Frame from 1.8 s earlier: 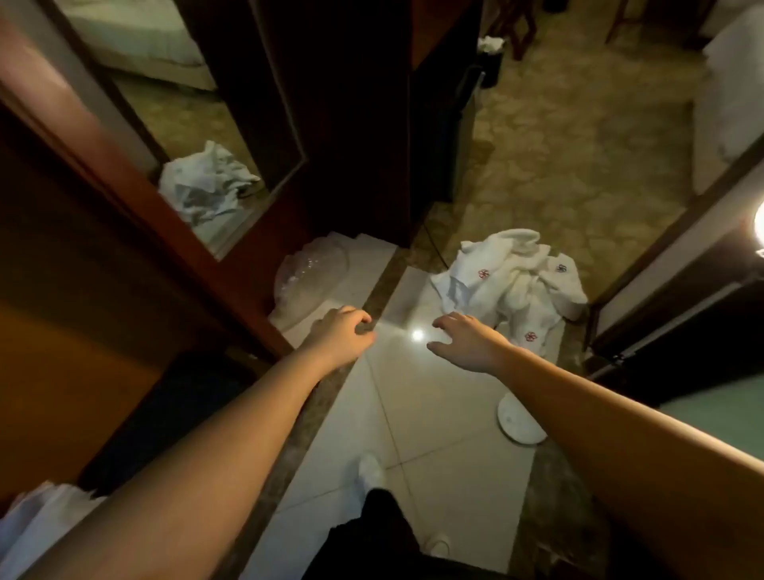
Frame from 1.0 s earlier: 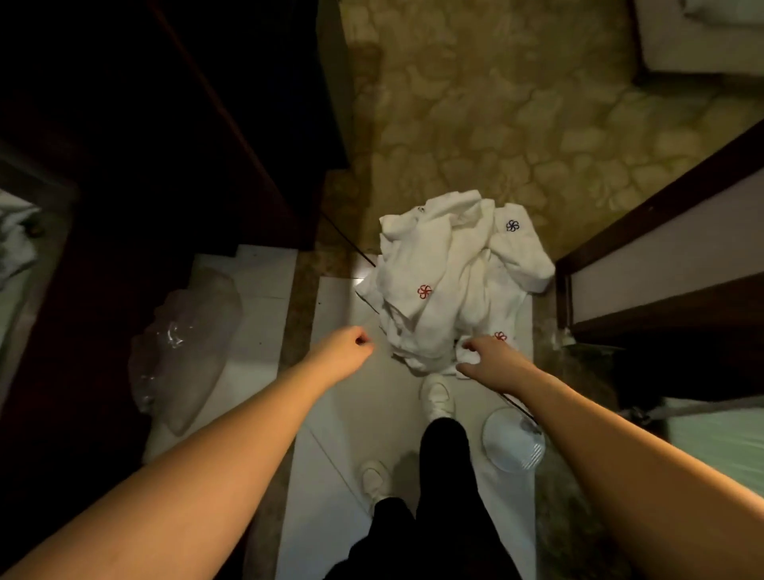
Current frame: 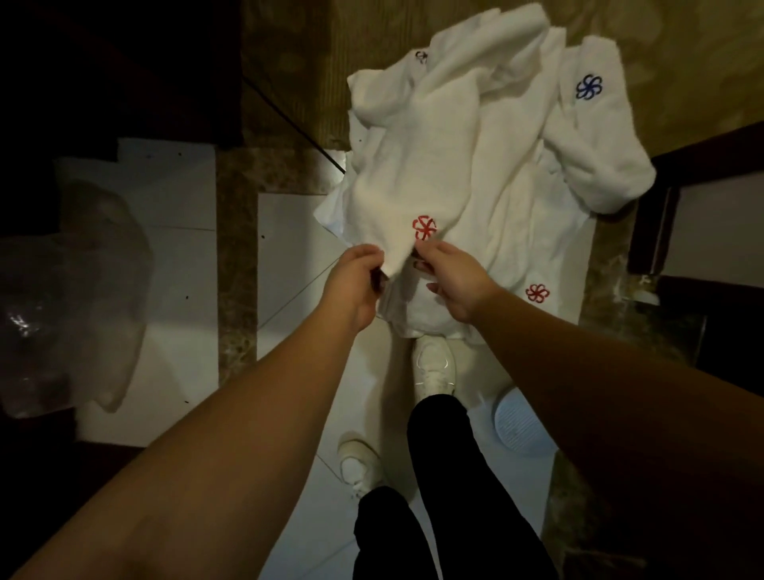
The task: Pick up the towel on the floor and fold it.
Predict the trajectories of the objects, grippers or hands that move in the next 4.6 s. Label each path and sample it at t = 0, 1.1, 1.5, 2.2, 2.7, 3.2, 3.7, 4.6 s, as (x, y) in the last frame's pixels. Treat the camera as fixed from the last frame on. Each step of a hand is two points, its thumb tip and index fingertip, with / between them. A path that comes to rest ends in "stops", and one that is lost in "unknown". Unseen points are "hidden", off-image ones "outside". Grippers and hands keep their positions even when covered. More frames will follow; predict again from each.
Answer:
white hand towel with red flower: (417, 165) (427, 273) hidden hidden hidden hidden hidden hidden

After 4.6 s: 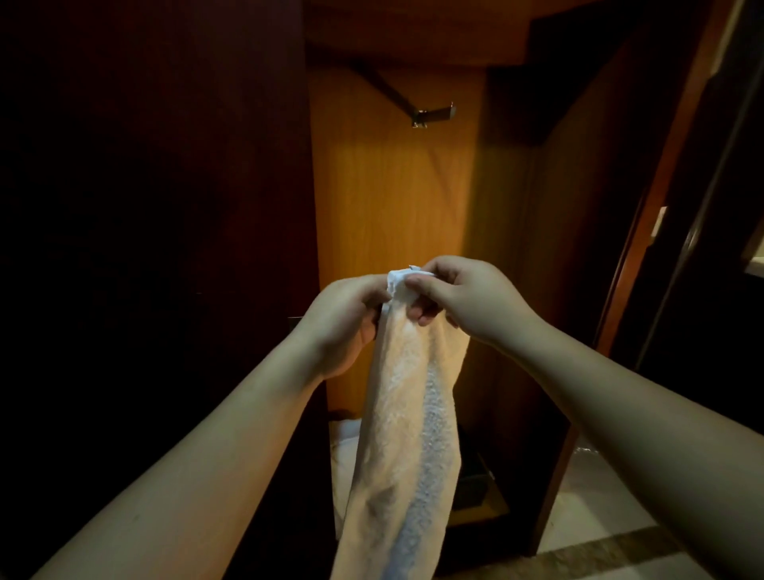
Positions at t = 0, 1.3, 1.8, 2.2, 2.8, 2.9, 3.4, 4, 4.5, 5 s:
white hand towel with red flower: (406, 425) (427, 440) (444, 452) (438, 455) (428, 493) (424, 491) (423, 475) (434, 455) (425, 450) (405, 403)
left hand: (399, 298)/(419, 293) (374, 296)/(391, 296) (370, 302)/(390, 299) (387, 331)/(398, 321) (402, 378)/(410, 380) (411, 389)/(419, 392) (405, 364)/(454, 358) (415, 373)/(419, 357) (435, 336)/(436, 339) (400, 301)/(399, 307)
right hand: (406, 272)/(407, 287) (510, 301)/(505, 300) (495, 319)/(474, 320) (493, 310)/(468, 319) (446, 388)/(436, 401) (436, 397)/(422, 402) (447, 381)/(420, 362) (444, 316)/(417, 330) (464, 386)/(421, 400) (418, 436)/(434, 411)

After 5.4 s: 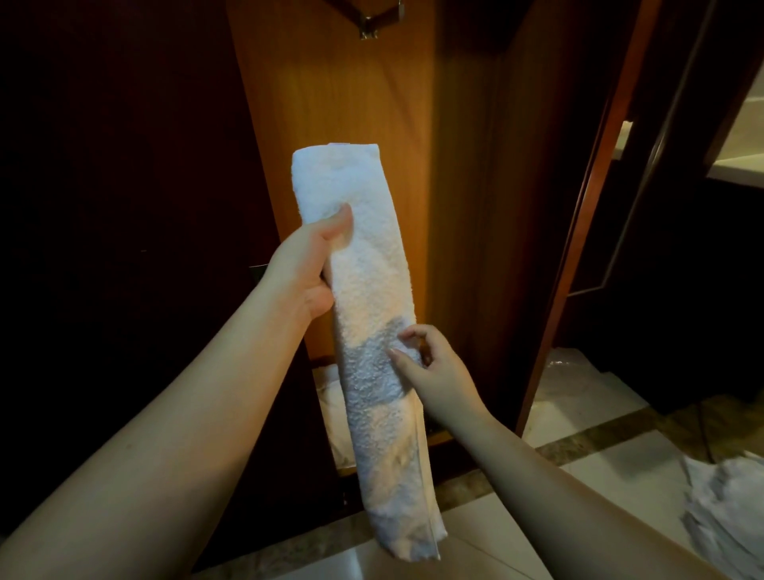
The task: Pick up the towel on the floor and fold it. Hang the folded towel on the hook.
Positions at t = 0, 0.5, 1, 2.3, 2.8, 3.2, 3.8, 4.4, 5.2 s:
white hand towel with red flower: (372, 341) (371, 322) (383, 353) (438, 216) (439, 259) (409, 237) (406, 278) (405, 286) (402, 149)
left hand: (358, 212)/(360, 219) (354, 202)/(360, 207) (356, 207)/(355, 219) (397, 280)/(413, 269) (319, 319)/(322, 315) (275, 290)/(262, 266) (253, 313)/(258, 293) (233, 336)/(240, 336) (386, 245)/(426, 250)
right hand: (386, 347)/(398, 329) (403, 329)/(405, 330) (397, 384)/(378, 375) (456, 146)/(439, 180) (510, 153)/(490, 187) (535, 144)/(506, 170) (548, 211)/(518, 228) (537, 216)/(499, 235) (431, 89)/(416, 128)

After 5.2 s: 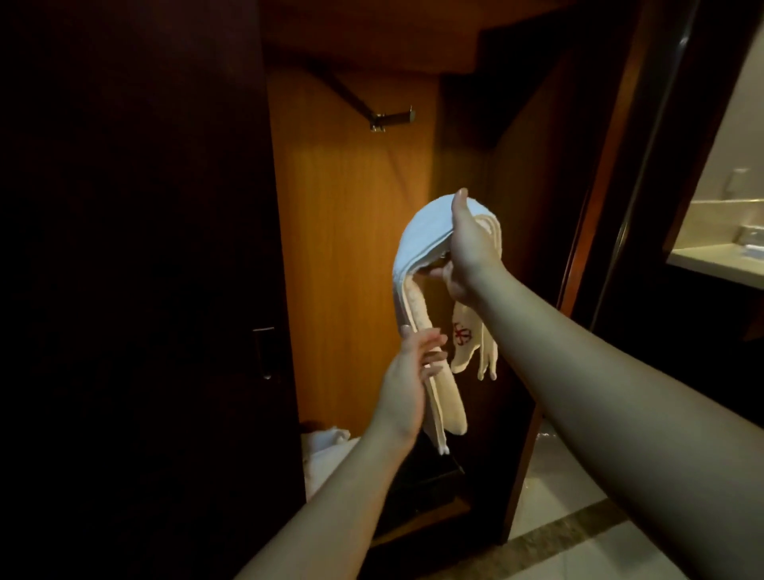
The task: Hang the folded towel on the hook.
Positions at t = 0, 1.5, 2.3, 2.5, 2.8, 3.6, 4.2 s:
white hand towel with red flower: (426, 239) (418, 120) (383, 107) (383, 98) (378, 119) (380, 148) (389, 175)
left hand: (410, 326)/(444, 330) (380, 103)/(367, 126) (354, 87)/(353, 113) (347, 80)/(345, 104) (353, 108)/(352, 135) (377, 158)/(397, 160) (385, 201)/(389, 218)
right hand: (453, 192)/(436, 220) (464, 96)/(438, 122) (422, 92)/(405, 109) (425, 80)/(407, 95) (415, 116)/(400, 131) (390, 162)/(384, 162) (409, 205)/(411, 212)

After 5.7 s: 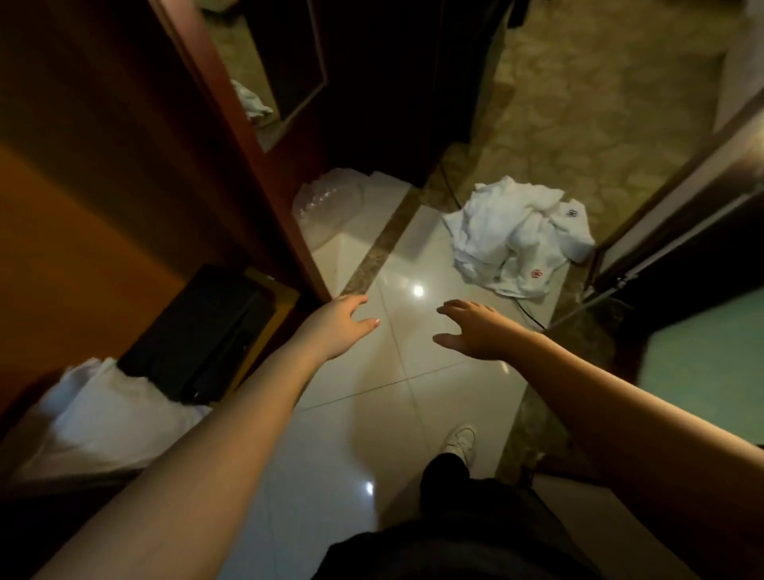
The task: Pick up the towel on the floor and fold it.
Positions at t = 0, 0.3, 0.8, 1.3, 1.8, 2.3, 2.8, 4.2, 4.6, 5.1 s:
white hand towel with red flower: (501, 221) (501, 221) (501, 221) (501, 221) (501, 221) (514, 216) (513, 208) (458, 113) (388, 122) (285, 215)
left hand: (378, 317)/(366, 292) (441, 258)/(429, 246) (474, 199)/(465, 197) (477, 191)/(473, 196) (497, 208)/(487, 209) (497, 212)/(493, 211) (506, 194)/(509, 196) (404, 0)/outside outside (72, 53)/(72, 56)
right hand: (434, 335)/(438, 305) (491, 286)/(497, 271) (518, 230)/(527, 231) (511, 206)/(516, 216) (504, 217)/(514, 218) (504, 221)/(511, 221) (509, 192)/(504, 200) (539, 34)/(532, 25) (488, 29)/(476, 32) (400, 85)/(379, 86)

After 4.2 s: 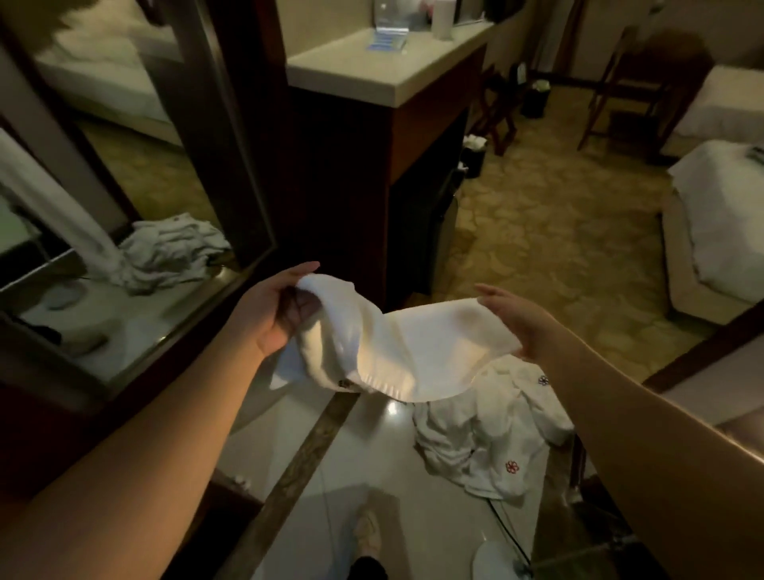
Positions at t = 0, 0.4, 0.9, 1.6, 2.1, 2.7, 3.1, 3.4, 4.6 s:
white hand towel with red flower: (394, 347) (285, 404) outside hidden hidden hidden hidden hidden hidden
left hand: (300, 282)/(316, 269) (107, 378)/(124, 335) unknown
right hand: (476, 303)/(467, 289) (399, 347)/(385, 341) (220, 529)/(161, 569) unknown

